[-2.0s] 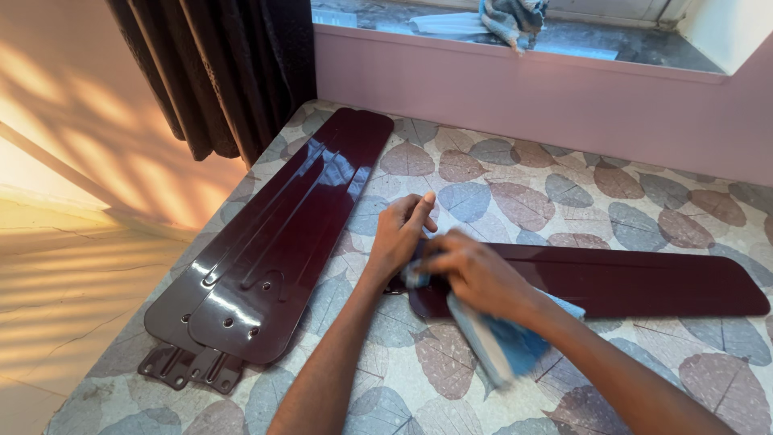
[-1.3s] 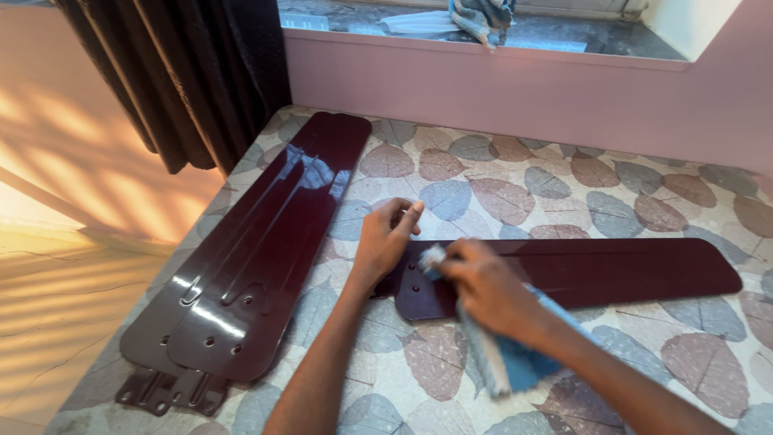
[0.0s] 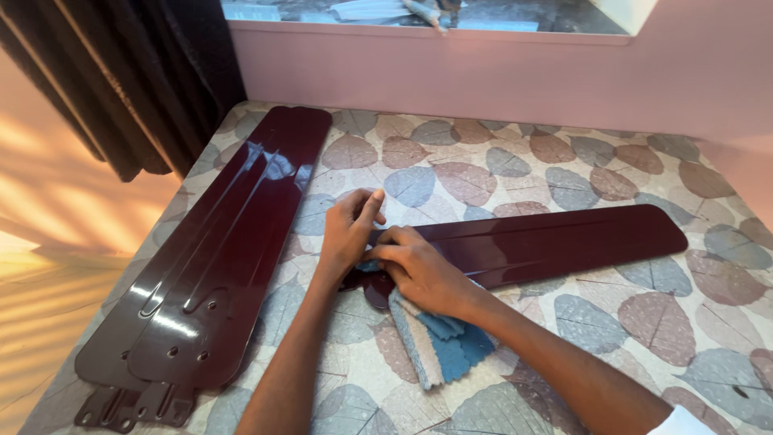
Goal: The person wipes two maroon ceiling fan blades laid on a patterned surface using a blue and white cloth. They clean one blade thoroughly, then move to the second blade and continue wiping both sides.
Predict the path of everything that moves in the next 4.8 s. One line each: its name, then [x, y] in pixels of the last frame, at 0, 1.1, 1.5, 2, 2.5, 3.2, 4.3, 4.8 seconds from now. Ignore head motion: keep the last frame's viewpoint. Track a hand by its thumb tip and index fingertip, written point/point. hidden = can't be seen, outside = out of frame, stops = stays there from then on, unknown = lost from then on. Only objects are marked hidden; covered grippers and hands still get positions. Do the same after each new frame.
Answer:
blue and white striped cloth: [435, 332] [495, 287] [453, 297] [539, 275] [533, 280] [504, 296] [594, 257] [635, 240]
left hand: [379, 194]/[383, 206] [386, 198]/[385, 210] [389, 201]/[385, 211] [394, 210]/[383, 214] [395, 215]/[387, 218] [466, 196]/[463, 199] [480, 212]/[469, 212] [478, 213]/[468, 212]
right hand: [387, 266]/[368, 259] [479, 225]/[467, 231] [418, 239]/[433, 242] [505, 225]/[522, 226] [496, 229]/[512, 230] [473, 235]/[477, 232] [570, 207]/[585, 209] [632, 196]/[646, 200]

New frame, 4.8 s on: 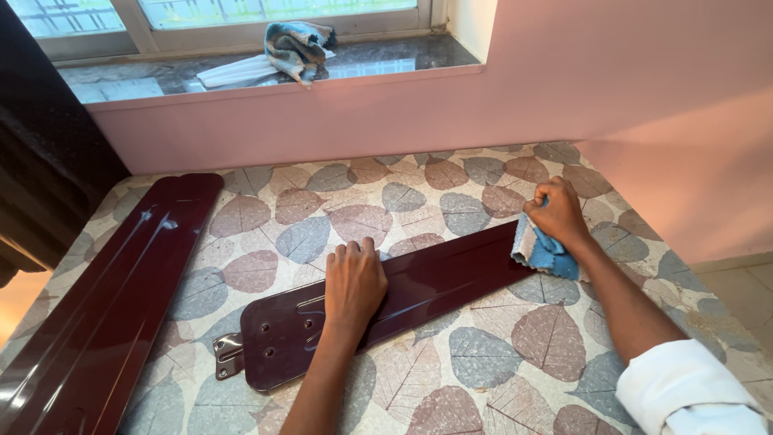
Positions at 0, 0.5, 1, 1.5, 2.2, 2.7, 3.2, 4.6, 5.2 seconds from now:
blue and white striped cloth: [541, 249] [500, 293] [472, 305] [532, 242] [524, 259] [546, 236] [508, 259] [549, 239] [418, 286]
left hand: [374, 257]/[366, 257] [373, 256]/[363, 248] [377, 255]/[362, 240] [391, 256]/[373, 258] [390, 249]/[372, 261] [389, 239]/[372, 252] [388, 238]/[373, 251] [391, 239]/[378, 253] [392, 238]/[380, 251]
right hand: [530, 207]/[542, 210] [477, 238]/[484, 243] [435, 253]/[446, 255] [521, 197]/[536, 203] [510, 212]/[515, 212] [532, 188]/[542, 174] [489, 206]/[488, 213] [567, 189]/[566, 217] [422, 228]/[425, 239]

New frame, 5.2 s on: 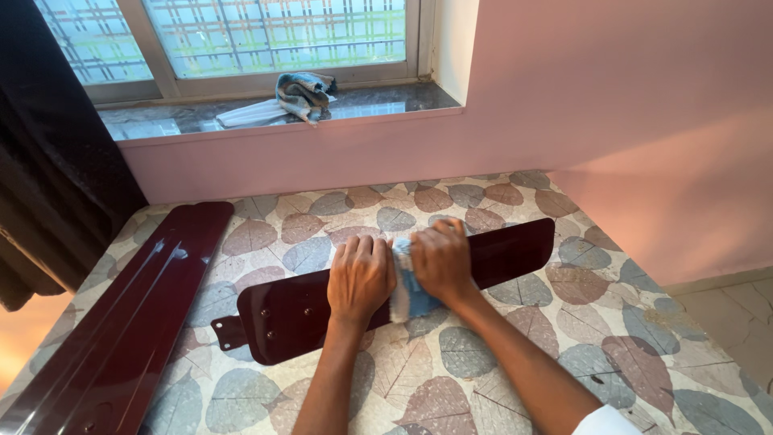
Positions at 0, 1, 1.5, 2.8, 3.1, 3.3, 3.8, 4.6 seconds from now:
maroon ceiling fan blade: [401, 285] [405, 283] [413, 291] [409, 291] [412, 292] [419, 293] [426, 287] [427, 286]
blue and white striped cloth: [413, 285] [405, 285] [433, 284] [403, 288] [432, 283] [416, 291] [332, 301] [317, 301]
left hand: [389, 242]/[379, 255] [388, 241]/[379, 254] [390, 242]/[380, 254] [427, 259]/[411, 249] [459, 248]/[446, 253] [442, 253]/[426, 261] [360, 263]/[344, 265] [344, 257]/[328, 268]
right hand: [416, 236]/[418, 247] [409, 241]/[411, 245] [470, 237]/[471, 242] [474, 238]/[475, 242] stops

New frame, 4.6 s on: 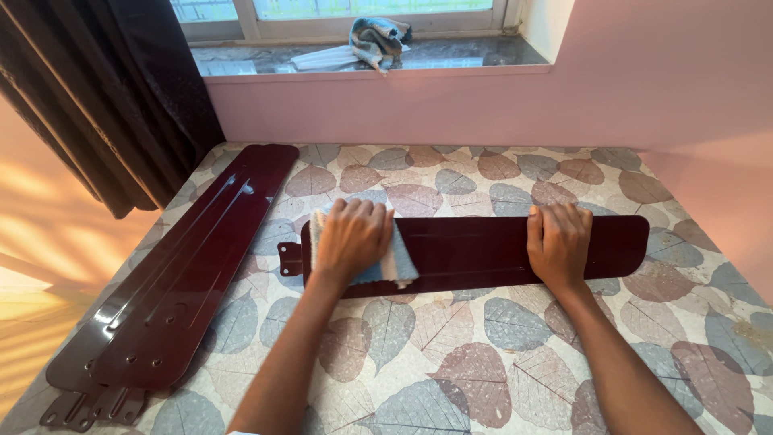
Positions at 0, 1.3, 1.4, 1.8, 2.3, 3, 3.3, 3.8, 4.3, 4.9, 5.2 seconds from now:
maroon ceiling fan blade: [471, 253] [470, 251] [471, 252] [468, 251] [466, 252] [451, 259] stops
blue and white striped cloth: [362, 249] [338, 249] [333, 250] [386, 245] [447, 245] [480, 248] [483, 250] [489, 230] [514, 247] [523, 289] [500, 238]
left hand: [393, 211]/[376, 220] [361, 209]/[348, 218] [355, 208]/[342, 220] [414, 207]/[397, 228] [478, 209]/[457, 229] [506, 216]/[494, 225] [503, 216]/[491, 227] [480, 183]/[479, 189] [463, 181]/[465, 191] [453, 191]/[455, 203] [454, 193]/[456, 204]
right hand: [534, 210]/[535, 219] [534, 209]/[535, 221] [533, 209]/[534, 220] [531, 210]/[532, 219] [529, 208]/[531, 217] [518, 211]/[522, 214] [524, 207]/[527, 210] [536, 205]/[536, 205] [503, 229]/[501, 201] [508, 267]/[497, 254] [485, 251]/[496, 246]

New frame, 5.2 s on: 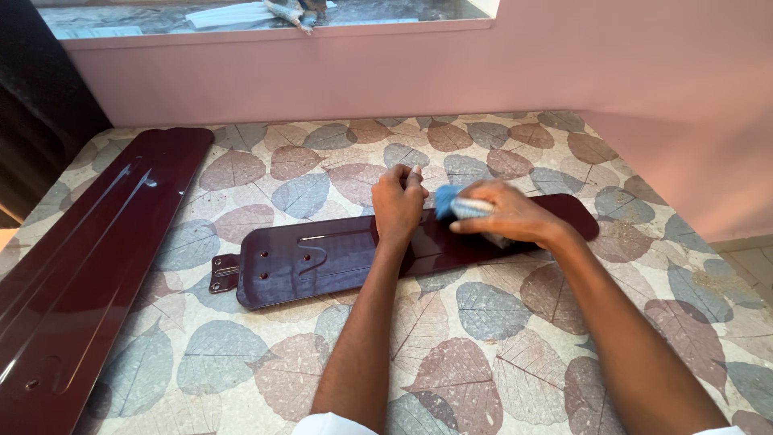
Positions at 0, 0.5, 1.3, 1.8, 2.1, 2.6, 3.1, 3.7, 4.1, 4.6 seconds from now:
blue and white striped cloth: [471, 215] [476, 220] [468, 211] [471, 191] [466, 214] [499, 259] [499, 252] [464, 237] [463, 251] [484, 236]
left hand: [417, 168]/[419, 182] [420, 170]/[421, 185] [446, 175]/[441, 149] [388, 155]/[396, 166] [385, 155]/[391, 162] [403, 154]/[408, 159] [407, 154]/[411, 159] [388, 149]/[396, 158] [391, 151]/[399, 161] [403, 151]/[410, 161]
right hand: [457, 230]/[467, 223] [465, 248]/[460, 221] [483, 191]/[466, 153] [547, 180]/[533, 177] [551, 210]/[527, 214] [482, 253]/[471, 239] [471, 252]/[464, 223] [513, 234]/[477, 232] [469, 244]/[442, 220] [473, 225]/[485, 194]

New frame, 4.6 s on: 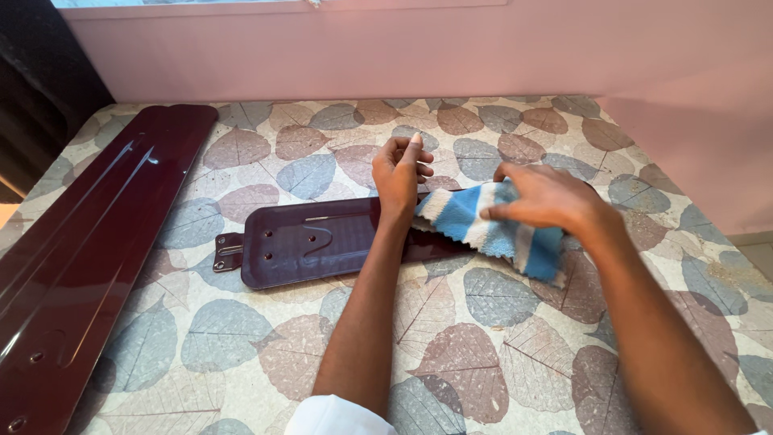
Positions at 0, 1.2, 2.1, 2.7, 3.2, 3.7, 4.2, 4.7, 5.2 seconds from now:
blue and white striped cloth: [495, 225] [517, 237] [519, 222] [462, 247] [570, 213] [486, 232] [528, 222] [508, 221] [457, 238]
right hand: [485, 214]/[497, 182] [488, 220]/[491, 195] [508, 197]/[516, 181] [443, 218]/[442, 178] [560, 195]/[568, 171] [479, 224]/[459, 197] [522, 209]/[518, 177] [503, 202]/[502, 176] [448, 222]/[444, 201]

